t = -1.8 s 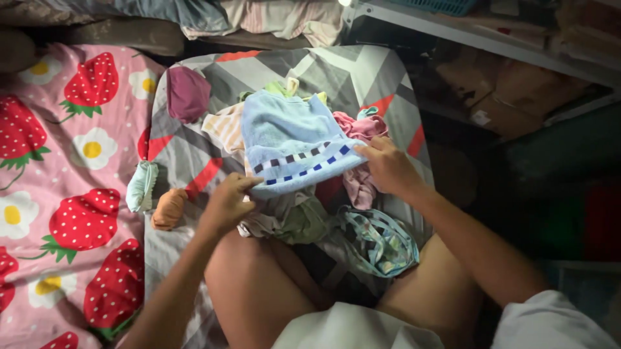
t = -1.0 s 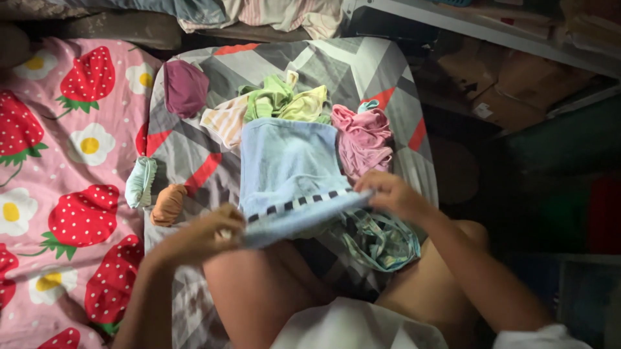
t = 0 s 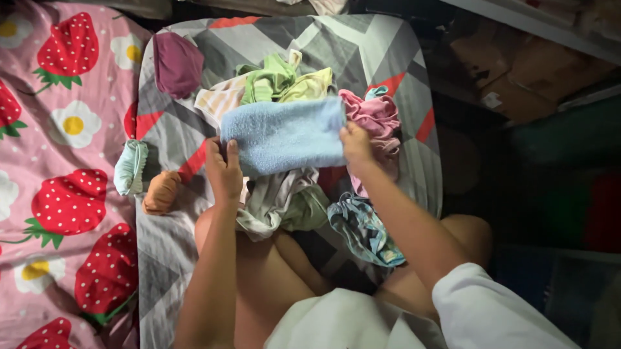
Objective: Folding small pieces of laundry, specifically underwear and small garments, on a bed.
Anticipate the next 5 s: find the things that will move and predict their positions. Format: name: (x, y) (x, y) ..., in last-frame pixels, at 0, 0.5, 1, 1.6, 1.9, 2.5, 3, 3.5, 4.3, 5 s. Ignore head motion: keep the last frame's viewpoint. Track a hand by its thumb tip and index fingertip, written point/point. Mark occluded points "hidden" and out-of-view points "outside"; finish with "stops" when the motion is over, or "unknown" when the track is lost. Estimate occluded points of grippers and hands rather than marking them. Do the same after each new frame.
light blue towel with checkered stripe: (285, 136) (286, 150) (273, 134) (233, 54) (272, 171) (277, 170) (279, 174) (367, 63) (386, 45) (386, 45)
dark green underwear: hidden hidden (328, 127) (328, 127) (328, 127) (328, 127) (328, 127) (328, 127) (328, 127) (329, 108)
left hand: (232, 142)/(228, 144) (250, 152)/(251, 152) (248, 161)/(241, 126) (205, 91)/(186, 65) (255, 182)/(236, 162) (255, 174)/(237, 157) (269, 174)/(254, 173) (303, 158)/(285, 123) (304, 159)/(290, 134) (312, 111)/(303, 105)
right hand: (339, 129)/(334, 122) (324, 142)/(341, 125) (288, 156)/(284, 150) (288, 83)/(291, 76) (301, 173)/(294, 159) (314, 163)/(310, 164) (295, 164)/(293, 123) (377, 58)/(379, 52) (332, 110)/(334, 105) (316, 90)/(321, 81)

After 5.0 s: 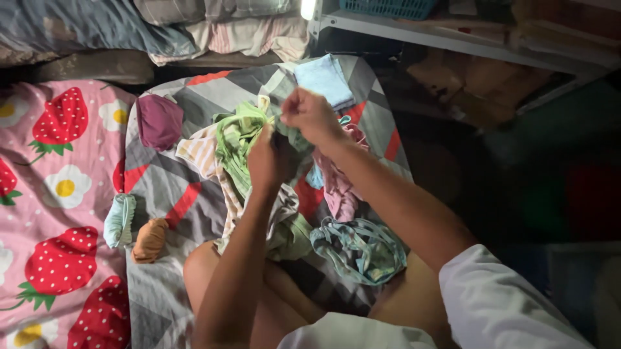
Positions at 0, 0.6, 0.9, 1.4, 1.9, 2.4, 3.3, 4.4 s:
dark green underwear: (291, 134) (265, 148) (257, 126) (246, 190) (255, 198) (309, 170) (279, 129) (228, 154)
left hand: (282, 137)/(274, 133) (213, 113)/(233, 109) (213, 116)/(236, 99) (183, 141)/(199, 131) (272, 159)/(277, 142) (256, 192)/(249, 186) (193, 130)/(201, 124) (182, 199)/(192, 191)
right hand: (281, 118)/(284, 110) (296, 142)/(287, 138) (279, 163)/(268, 165) (315, 164)/(301, 165) (280, 169)/(266, 131) (377, 135)/(371, 140) (347, 103)/(350, 99) (293, 161)/(293, 150)

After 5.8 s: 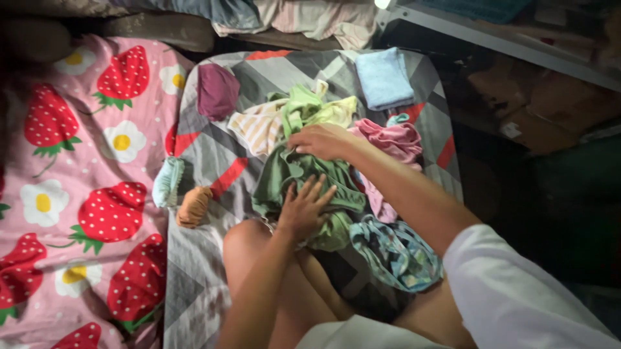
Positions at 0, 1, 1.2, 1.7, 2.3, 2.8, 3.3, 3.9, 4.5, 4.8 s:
dark green underwear: (301, 177) (302, 169) (301, 167) (311, 161) (311, 157) (307, 154) (307, 146) (322, 154) (324, 164) (323, 168)
left hand: (328, 217)/(334, 186) (331, 216)/(336, 187) (334, 214)/(338, 185) (330, 216)/(337, 186) (318, 210)/(328, 186) (321, 213)/(330, 189) (331, 194)/(335, 166) (295, 198)/(301, 183) (300, 205)/(304, 196) (294, 194)/(289, 187)
right hand: (298, 152)/(291, 148) (315, 144)/(309, 133) (311, 137)/(310, 133) (333, 124)/(342, 110) (333, 198)/(330, 177) (341, 198)/(333, 185) (340, 192)/(337, 169) (348, 189)/(346, 187) (345, 202)/(347, 178) (358, 194)/(350, 186)

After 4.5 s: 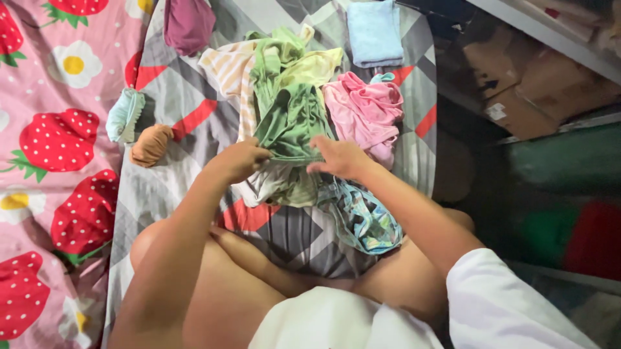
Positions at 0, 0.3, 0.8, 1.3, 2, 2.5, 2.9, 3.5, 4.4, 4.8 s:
dark green underwear: (293, 126) (293, 130) (298, 130) (299, 128) (299, 143) (301, 142) (309, 133) (295, 135) (305, 140) (306, 130)
left hand: (265, 165)/(270, 157) (259, 154)/(256, 146) (285, 166)/(288, 161) (289, 160)/(289, 155) (281, 163)/(271, 161) (279, 147)/(270, 137) (302, 135)/(301, 119) (293, 165)/(303, 148) (296, 134)/(297, 140) (293, 113)/(305, 125)
right hand: (310, 167)/(316, 144) (327, 163)/(320, 154) (336, 146)/(333, 140) (322, 162)/(315, 155) (325, 161)/(327, 153) (325, 166)/(315, 159) (331, 154)/(322, 148) (324, 144)/(327, 133) (309, 138)/(313, 135) (308, 122)/(316, 118)

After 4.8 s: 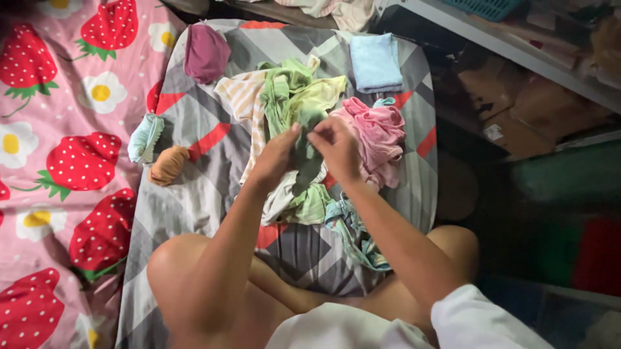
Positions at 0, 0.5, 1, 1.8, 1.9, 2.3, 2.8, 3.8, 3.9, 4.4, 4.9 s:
dark green underwear: (308, 143) (280, 174) (279, 163) (289, 159) (289, 159) (281, 163) (288, 164) (293, 174) (291, 172) (303, 172) (301, 164)
left hand: (295, 128)/(306, 139) (270, 177)/(273, 169) (282, 178)/(284, 164) (286, 171)/(282, 151) (282, 171)/(277, 147) (281, 174)/(272, 159) (277, 174)/(270, 166) (255, 152)/(270, 143) (251, 153)/(268, 145) (301, 180)/(287, 160) (284, 156)/(290, 156)
right hand: (310, 135)/(317, 132) (301, 186)/(284, 174) (283, 171)/(288, 157) (293, 168)/(296, 159) (297, 161)/(295, 158) (291, 162)/(300, 154) (300, 169)/(301, 155) (321, 149)/(307, 152) (315, 154)/(304, 152) (322, 148)/(316, 153) (317, 148)/(324, 149)

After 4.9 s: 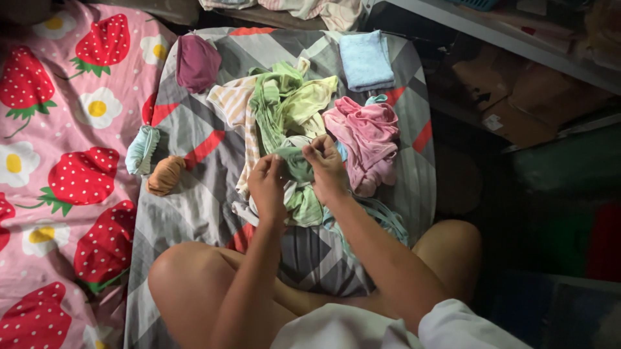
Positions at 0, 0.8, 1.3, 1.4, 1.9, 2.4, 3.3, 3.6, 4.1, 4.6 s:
dark green underwear: (294, 164) (276, 171) (279, 172) (278, 172) (282, 178) (300, 159) (250, 173) (184, 169) (143, 194) (140, 199)
rolled orange garment: (166, 174) (166, 174) (166, 174) (166, 174) (166, 174) (166, 174) (166, 174) (154, 164) (113, 193) (134, 224)
left hand: (276, 158)/(282, 157) (242, 146)/(248, 156) (241, 144)/(243, 147) (244, 143)/(247, 145) (237, 144)/(252, 139) (284, 157)/(268, 151) (254, 189)/(254, 175) (191, 181)/(167, 158) (157, 206)/(128, 202) (129, 196)/(109, 200)
right hand: (308, 147)/(315, 148) (301, 167)/(299, 156) (299, 163)/(298, 160) (301, 162)/(296, 161) (306, 153)/(286, 159) (325, 130)/(318, 139) (285, 159)/(285, 153) (297, 158)/(297, 157) (302, 152)/(302, 154) (305, 149)/(304, 151)

